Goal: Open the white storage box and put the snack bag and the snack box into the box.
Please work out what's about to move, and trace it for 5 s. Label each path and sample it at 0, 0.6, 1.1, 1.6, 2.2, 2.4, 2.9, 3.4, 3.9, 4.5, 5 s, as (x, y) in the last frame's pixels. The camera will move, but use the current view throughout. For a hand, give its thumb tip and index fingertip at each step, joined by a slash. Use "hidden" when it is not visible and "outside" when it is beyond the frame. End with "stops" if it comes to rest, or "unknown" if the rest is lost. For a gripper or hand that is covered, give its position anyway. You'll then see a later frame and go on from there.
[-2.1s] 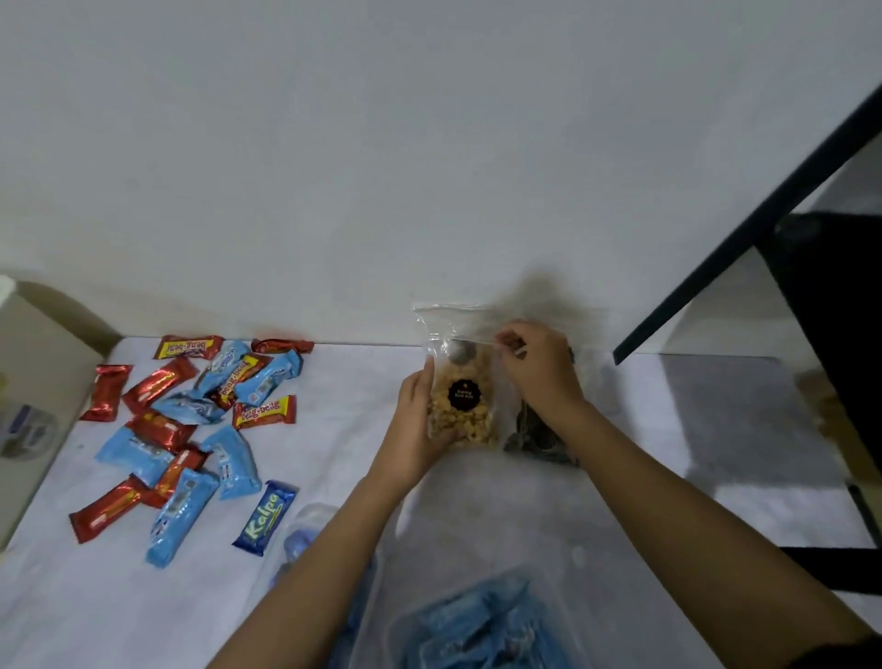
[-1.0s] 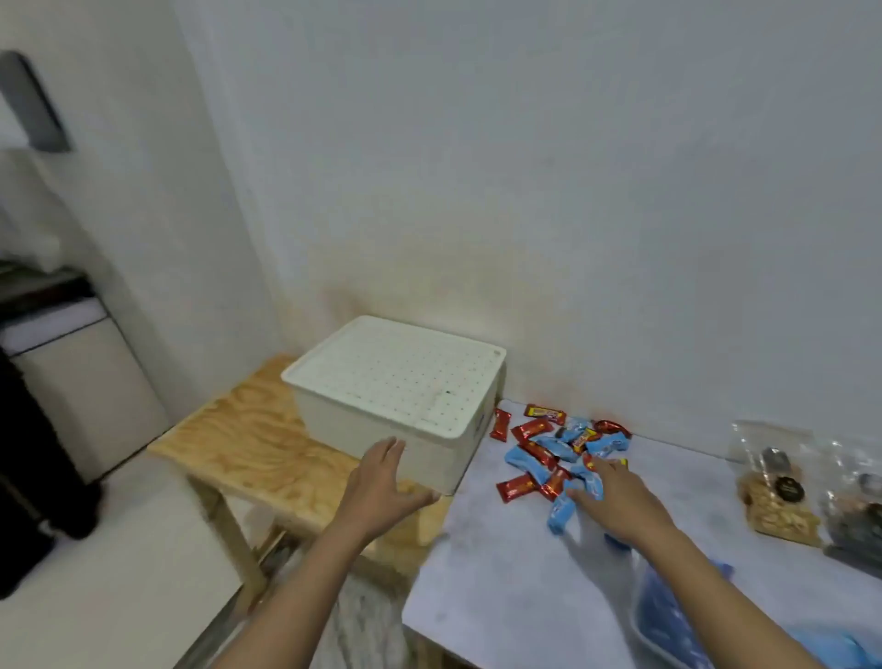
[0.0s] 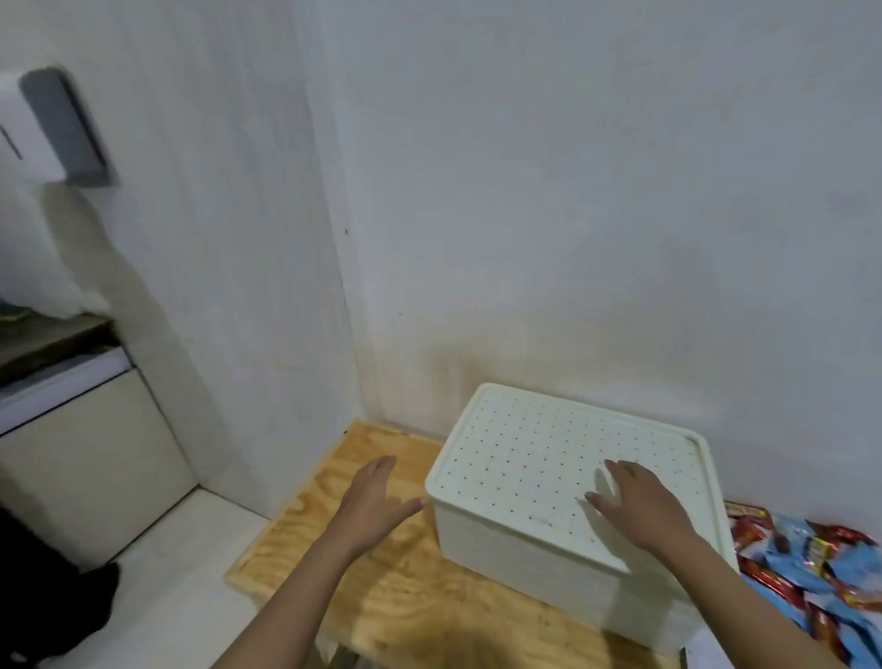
white perforated box lid: (572, 469) (571, 477) (541, 429) (311, 444) (310, 544) (328, 539) (356, 534) (336, 520) (341, 513) stops
left hand: (427, 496)/(392, 452) (479, 473)/(462, 442) (437, 443)/(413, 402) (200, 503)/(169, 475) (196, 591)/(160, 576) (218, 581)/(191, 569) (234, 591)/(219, 565) (262, 498)/(241, 466) (666, 558)/(609, 496) outside outside
right hand: (584, 487)/(604, 454) (665, 561)/(709, 541) (610, 501)/(681, 483) (374, 459)/(426, 419) (357, 544)/(401, 506) (372, 543)/(418, 508) (378, 555)/(423, 538) (361, 485)/(383, 447) outside outside outside

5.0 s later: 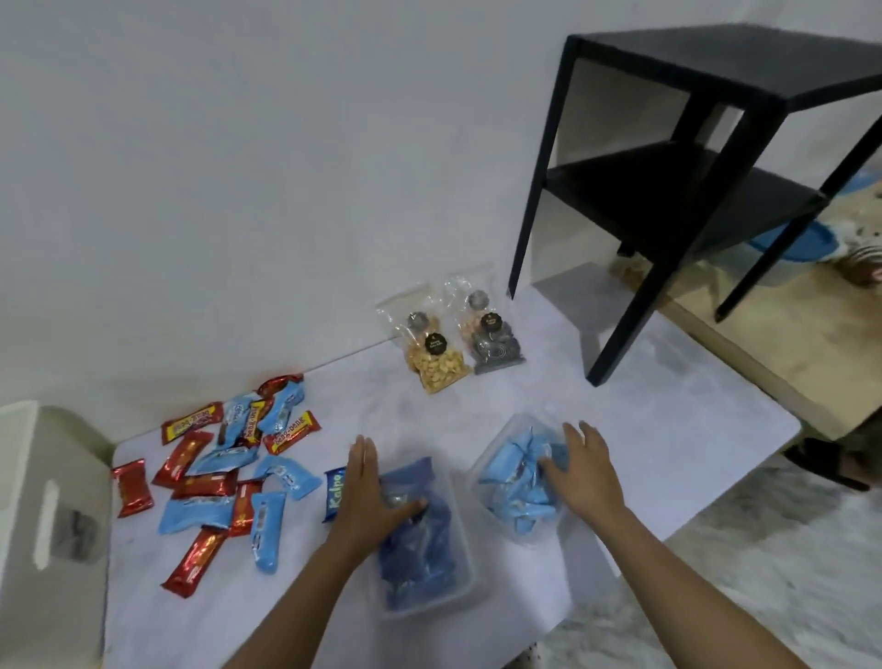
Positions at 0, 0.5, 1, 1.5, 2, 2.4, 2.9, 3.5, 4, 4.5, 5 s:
clear bag of pale yellow snacks: (436, 353) (436, 353) (437, 350) (452, 341) (458, 311) (447, 311) (438, 306) (205, 369) outside outside outside
clear bag of dark snacks: (493, 335) (493, 335) (490, 338) (499, 327) (505, 277) (477, 236) (433, 291) (125, 385) outside outside outside
left hand: (428, 495)/(366, 436) (450, 341)/(403, 312) (420, 309)/(418, 306) (448, 318)/(454, 315) (451, 275)/(447, 275) (427, 260)/(426, 259) (402, 252)/(399, 252) (148, 304)/(119, 289) outside outside outside
right hand: (542, 456)/(568, 423) (521, 318)/(525, 292) (500, 281)/(495, 275) (498, 277)/(498, 282) (501, 206)/(491, 214) (477, 179)/(468, 188) (443, 224)/(444, 237) (207, 272)/(209, 275) outside outside (26, 434)/(21, 441)

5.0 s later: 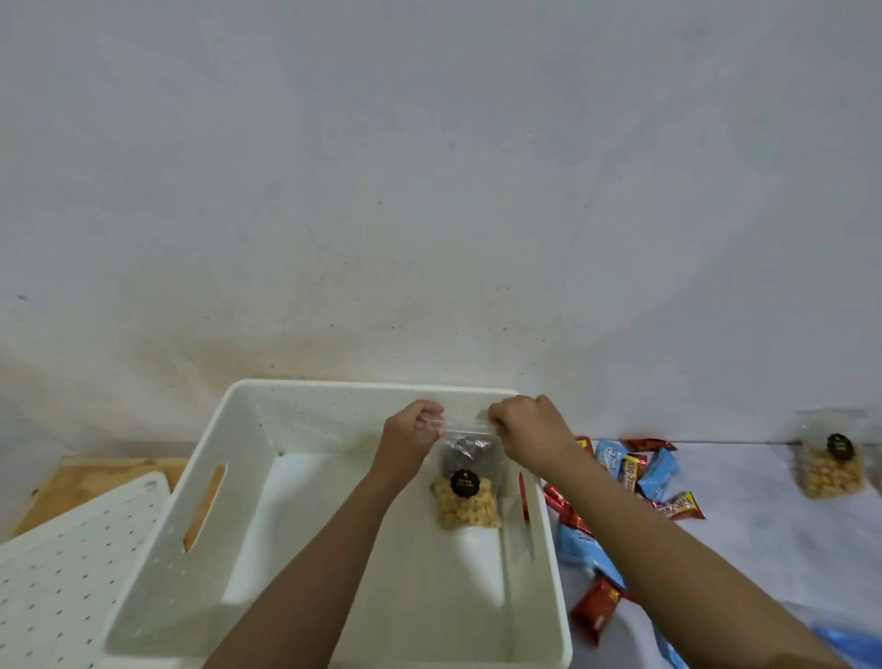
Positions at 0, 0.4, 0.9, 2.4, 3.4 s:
clear bag of pale yellow snacks: (466, 486) (465, 494) (483, 505) hidden hidden
clear bag of dark snacks: (469, 450) (465, 457) (491, 465) hidden hidden
clear bag of orange-brown snacks: (832, 461) (832, 461) (832, 461) (833, 464) (866, 438)
left hand: (439, 431)/(442, 416) (447, 439)/(440, 416) (514, 394)/(514, 379) (805, 429)/(823, 413) outside
right hand: (507, 421)/(495, 423) (500, 436)/(485, 421) (622, 420)/(604, 396) outside outside

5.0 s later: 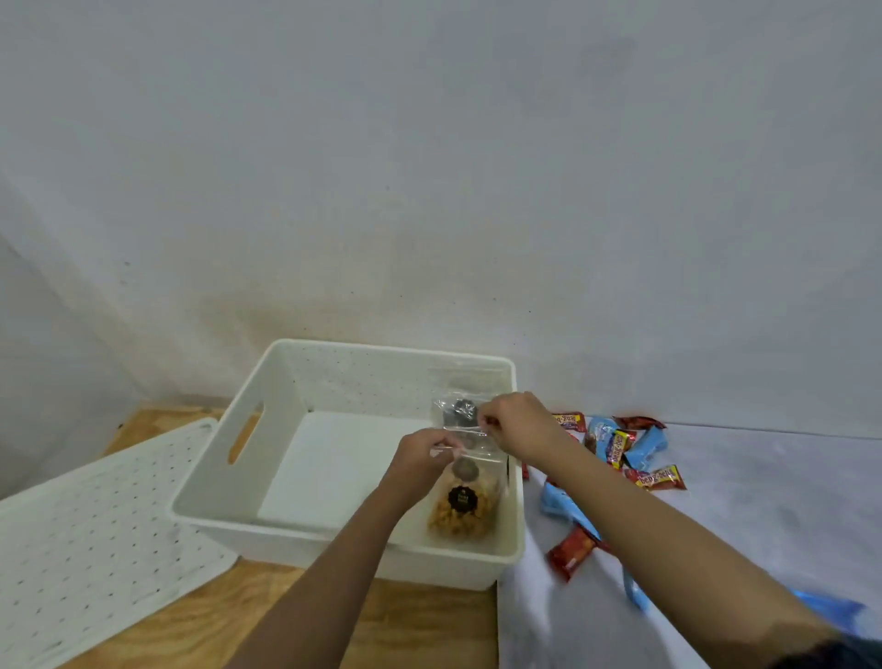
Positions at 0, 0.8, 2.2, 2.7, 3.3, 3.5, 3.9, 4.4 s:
clear tub of dark blue packets: (827, 611) (827, 611) outside outside outside outside outside (647, 430)
clear tub of light blue packets: hidden outside outside outside outside outside outside (655, 399)
left hand: (458, 453)/(463, 454) (495, 400)/(496, 390) outside outside outside/(873, 666) outside/(817, 650) outside/(819, 609) (626, 457)/(570, 361)
right hand: (496, 423)/(487, 432) (568, 408)/(555, 389) outside outside outside outside outside (686, 436)/(707, 346)

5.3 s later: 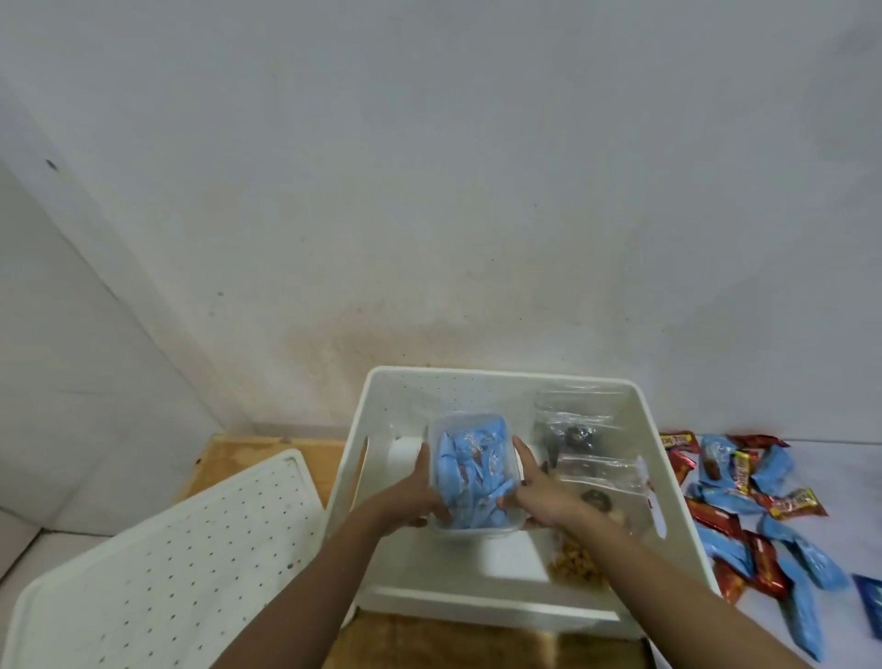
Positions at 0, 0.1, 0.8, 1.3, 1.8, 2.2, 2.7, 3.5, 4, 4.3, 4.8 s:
clear tub of dark blue packets: (475, 490) (474, 490) (445, 486) (414, 485) (403, 481) stops
clear tub of light blue packets: (474, 472) (472, 471) (441, 467) (414, 465) (395, 460) stops
pile of red and blue candy bars: (751, 517) (751, 517) (751, 517) (751, 517) (751, 517) (751, 517) (751, 517) (729, 465) (723, 464) (728, 464) (743, 467)
left hand: (453, 517)/(427, 438) (453, 509)/(431, 433) (367, 433)/(376, 405) (366, 431)/(374, 407) (561, 387)/(545, 357) outside (778, 626)/(715, 550) (735, 490)/(677, 437) (724, 480)/(669, 424) (723, 478)/(666, 428) (740, 477)/(695, 428)
right hand: (496, 496)/(508, 433) (494, 495)/(511, 432) (458, 501)/(479, 438) (423, 499)/(435, 445) (703, 455)/(697, 427) outside (816, 640)/(825, 564) (751, 500)/(757, 449) (747, 490)/(752, 441) (750, 494)/(752, 441) (760, 495)/(754, 444)

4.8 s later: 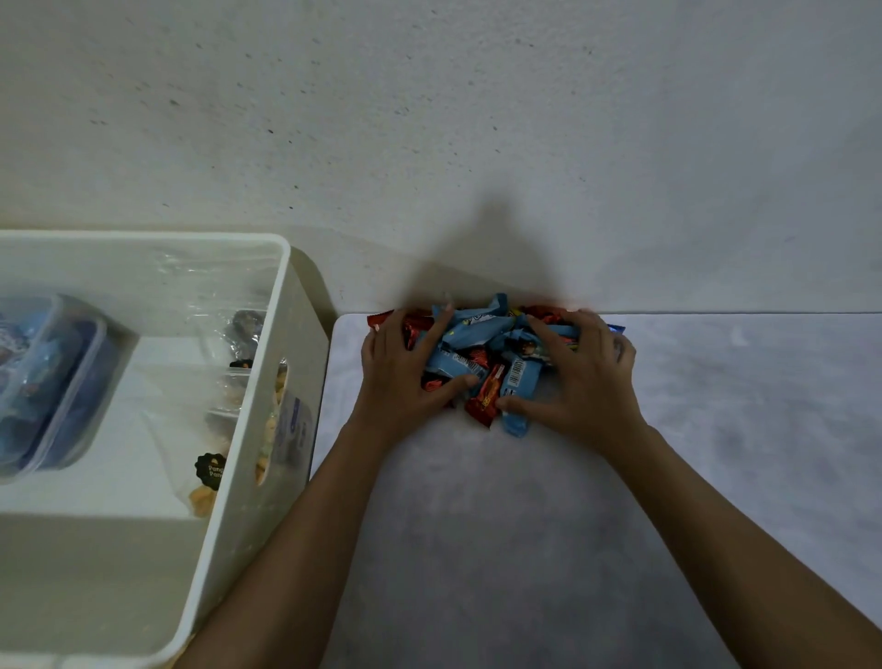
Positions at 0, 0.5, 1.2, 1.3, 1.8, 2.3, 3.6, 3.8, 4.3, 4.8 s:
pile of red and blue candy bars: (489, 353) (494, 357) (485, 352) (484, 353) (494, 379) (450, 418) (450, 418) (450, 418) (488, 372) (477, 344)
left hand: (472, 369)/(445, 301) (482, 366)/(464, 306) (465, 337)/(461, 301) (461, 339)/(455, 301) (451, 353)/(446, 321) (376, 246)/(379, 155) outside (274, 325)/(282, 214) (503, 452)/(464, 378) (473, 361)/(451, 308)
right hand: (501, 391)/(531, 318) (508, 386)/(545, 306) (506, 353)/(530, 332) (511, 351)/(530, 322) (550, 367)/(578, 311) (570, 297)/(657, 166) (180, 392)/(193, 289) (421, 393)/(435, 310) (518, 436)/(556, 359) (495, 368)/(508, 313)

